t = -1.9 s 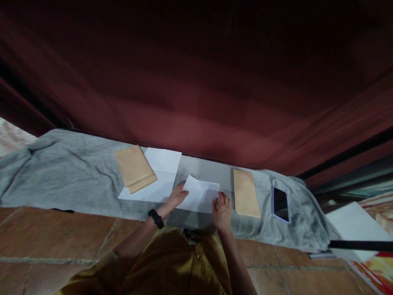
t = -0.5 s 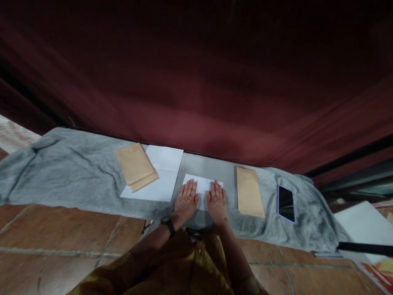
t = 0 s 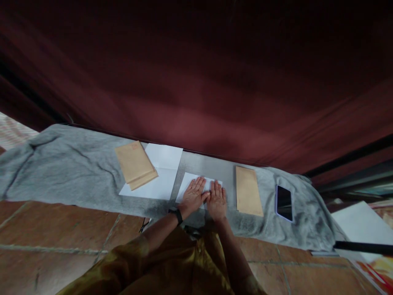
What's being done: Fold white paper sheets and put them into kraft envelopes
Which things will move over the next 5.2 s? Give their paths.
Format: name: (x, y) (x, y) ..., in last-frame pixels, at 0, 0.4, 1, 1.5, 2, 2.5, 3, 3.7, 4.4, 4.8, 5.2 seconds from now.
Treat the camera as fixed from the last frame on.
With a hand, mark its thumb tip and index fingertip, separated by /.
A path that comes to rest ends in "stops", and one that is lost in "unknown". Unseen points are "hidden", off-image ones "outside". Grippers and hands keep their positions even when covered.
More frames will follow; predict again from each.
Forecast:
left hand: (207, 193)/(206, 181) (196, 191)/(195, 179) (197, 193)/(198, 181) (194, 194)/(193, 181) (185, 191)/(183, 181) (187, 191)/(183, 193) (192, 205)/(188, 201) (190, 199)/(191, 194) (191, 193)/(191, 184) (203, 199)/(207, 191) (203, 201)/(208, 189)
right hand: (210, 194)/(212, 183) (209, 193)/(213, 183) (202, 198)/(205, 187) (210, 203)/(215, 192) (215, 205)/(219, 194) (217, 207)/(218, 195) (208, 212)/(203, 195) (215, 204)/(215, 200) (218, 200)/(220, 193) (217, 201)/(218, 194) (207, 198)/(208, 189)

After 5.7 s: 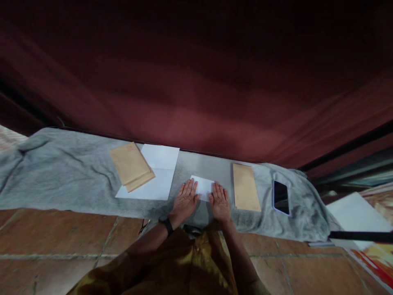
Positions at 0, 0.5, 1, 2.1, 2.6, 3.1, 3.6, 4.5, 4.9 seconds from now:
left hand: (196, 196)/(197, 183) (212, 200)/(216, 192) (215, 193)/(219, 184) (206, 219)/(211, 201) (205, 216)/(208, 203) (196, 203)/(196, 188) (206, 199)/(208, 188) (201, 187)/(202, 181) (196, 182)/(195, 183)
right hand: (212, 196)/(213, 185) (213, 211)/(209, 200) (215, 211)/(210, 201) (213, 200)/(213, 189) (202, 198)/(203, 186) (208, 196)/(209, 184) (216, 197)/(215, 186) (218, 196)/(217, 186) (218, 202)/(216, 187)

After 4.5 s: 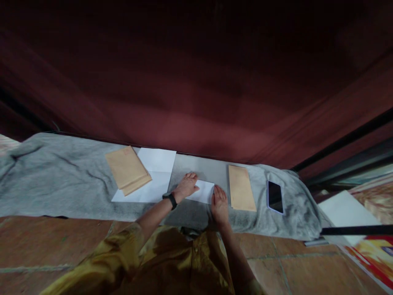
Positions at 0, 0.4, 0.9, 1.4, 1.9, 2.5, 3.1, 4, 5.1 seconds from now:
folded white paper sheet: (201, 191) (197, 191) (210, 182) (197, 188) stops
left hand: (197, 189)/(198, 183) (193, 184)/(192, 185) (192, 181)/(189, 180) (184, 192)/(186, 176) (199, 201)/(201, 189) (196, 217)/(194, 195) (195, 218)/(193, 197) (194, 213)/(192, 194) (193, 193)/(189, 181)
right hand: (215, 198)/(214, 187) (214, 203)/(212, 188) (210, 190)/(206, 188) (215, 197)/(216, 191) (201, 206)/(200, 192) (203, 208)/(206, 195) (188, 197)/(183, 189) (201, 191)/(203, 181) (204, 193)/(207, 182)

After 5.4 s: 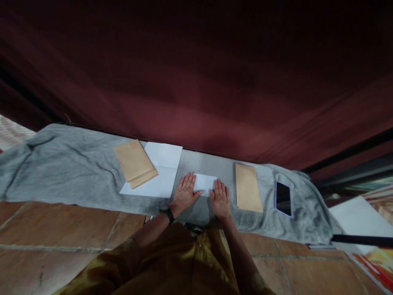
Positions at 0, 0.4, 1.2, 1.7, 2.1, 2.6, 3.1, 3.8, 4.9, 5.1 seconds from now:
left hand: (201, 192)/(195, 177) (200, 192)/(196, 176) (196, 196)/(198, 186) (201, 206)/(203, 193) (200, 206)/(202, 194) (194, 201)/(194, 189) (201, 188)/(200, 177) (190, 192)/(197, 190) (193, 189)/(196, 180) (203, 193)/(202, 182)
right hand: (212, 192)/(216, 182) (205, 197)/(206, 186) (211, 206)/(214, 193) (212, 210)/(210, 197) (204, 199)/(201, 187) (206, 195)/(209, 185) (209, 196)/(212, 185) (209, 197)/(209, 188) (201, 194)/(202, 184) (203, 197)/(202, 184)

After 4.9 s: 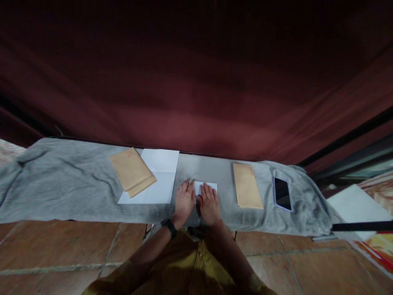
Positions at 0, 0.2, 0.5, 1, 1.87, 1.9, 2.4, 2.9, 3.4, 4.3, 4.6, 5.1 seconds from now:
left hand: (193, 192)/(195, 183) (203, 195)/(201, 184) (203, 196)/(198, 183) (202, 196)/(198, 183) (199, 199)/(195, 186) (199, 199)/(196, 186) (203, 201)/(206, 189) (203, 206)/(201, 191) (203, 205)/(202, 191) (207, 197)/(202, 184) (201, 197)/(196, 183) (201, 203)/(198, 189)
right hand: (201, 197)/(201, 186) (203, 199)/(201, 186) (208, 196)/(209, 185) (210, 194)/(214, 184) (206, 198)/(207, 186) (206, 198)/(207, 186) (206, 198)/(207, 187) (205, 199)/(205, 188) (204, 198)/(204, 187) (210, 197)/(212, 185) stops

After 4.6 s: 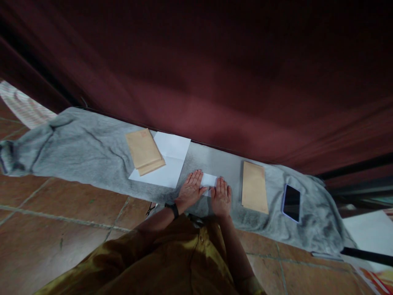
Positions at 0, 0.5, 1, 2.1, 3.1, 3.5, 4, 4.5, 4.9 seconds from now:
left hand: (205, 188)/(203, 174) (205, 194)/(204, 179) (205, 204)/(208, 191) (198, 188)/(196, 174) (218, 198)/(217, 185) (212, 192)/(215, 179) (207, 190)/(208, 177) (205, 190)/(202, 176) (205, 187)/(204, 175)
right hand: (213, 190)/(218, 179) (214, 190)/(218, 180) (210, 192)/(211, 181) (218, 183)/(214, 182) (219, 182)/(215, 178) (216, 181)/(213, 175) (211, 190)/(215, 179) (214, 193)/(219, 182) (215, 194)/(220, 183)

